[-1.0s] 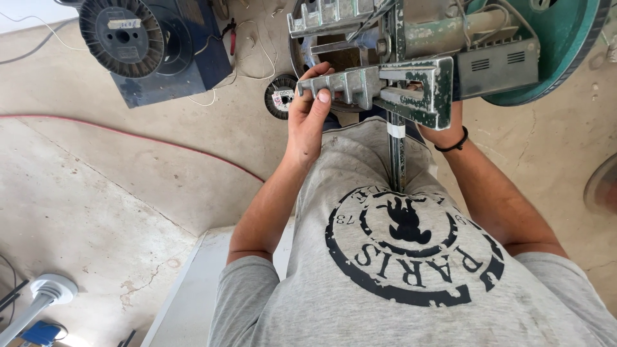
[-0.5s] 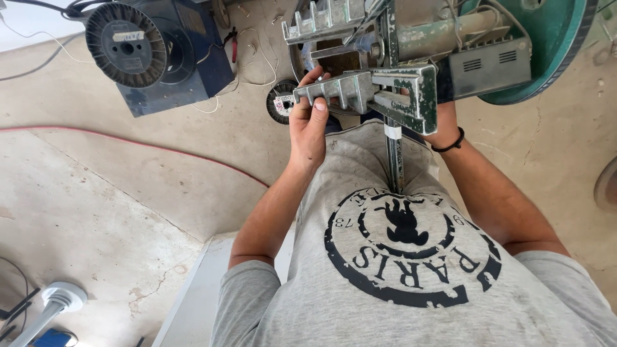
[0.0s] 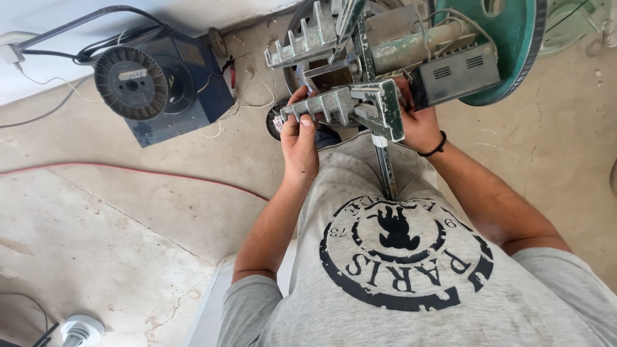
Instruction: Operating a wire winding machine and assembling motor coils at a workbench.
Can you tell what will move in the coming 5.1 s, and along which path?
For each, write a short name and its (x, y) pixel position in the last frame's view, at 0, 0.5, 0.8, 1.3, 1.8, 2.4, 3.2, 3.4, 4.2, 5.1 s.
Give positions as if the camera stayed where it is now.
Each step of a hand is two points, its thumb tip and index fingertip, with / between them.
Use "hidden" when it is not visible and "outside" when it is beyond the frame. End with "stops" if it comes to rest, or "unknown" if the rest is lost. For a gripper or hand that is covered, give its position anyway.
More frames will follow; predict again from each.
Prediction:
stepped metal coil former with green bracket: (347, 104) (344, 103) (341, 103) (341, 103) (345, 103) (342, 104) (341, 105) (341, 104) (328, 104) (342, 108)
left hand: (308, 114)/(307, 92) (306, 115)/(305, 92) (304, 115)/(304, 92) (305, 115)/(307, 94) (305, 115)/(308, 94) (304, 116)/(306, 96) (305, 116)/(308, 96) (304, 116)/(308, 95) (331, 144)/(318, 126) (347, 124)/(321, 91)
right hand: (388, 93)/(383, 87) (385, 93)/(378, 83) (380, 83)/(377, 79) (388, 97)/(384, 84) (391, 93)/(388, 81) (383, 93)/(379, 89) (381, 95)/(378, 88) (382, 92)/(379, 88) (385, 101)/(377, 86) (389, 111)/(380, 99)

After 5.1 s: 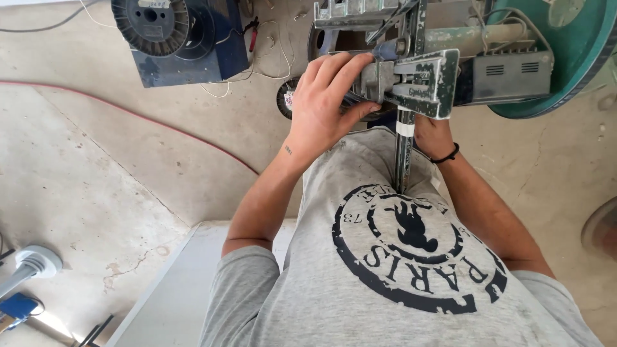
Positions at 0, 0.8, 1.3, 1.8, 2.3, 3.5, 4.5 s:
stepped metal coil former with green bracket: (383, 81) (384, 79) (382, 86) (373, 97) (370, 88) (380, 96) (401, 131)
winding machine's rotating arm: (413, 50) (408, 49) (403, 54) (404, 76) (389, 68) (421, 49) (408, 86)
left hand: (382, 100)/(367, 56) (377, 98)/(363, 54) (374, 98)/(358, 61) (365, 100)/(361, 77) (377, 108)/(362, 76) (385, 90)/(375, 59) (416, 150)/(388, 124)
right hand: (417, 104)/(409, 91) (390, 148)/(399, 107) (387, 144)/(396, 101) (374, 125)/(403, 84) (382, 118)/(397, 93) (446, 110)/(443, 108) (483, 55)/(482, 56)

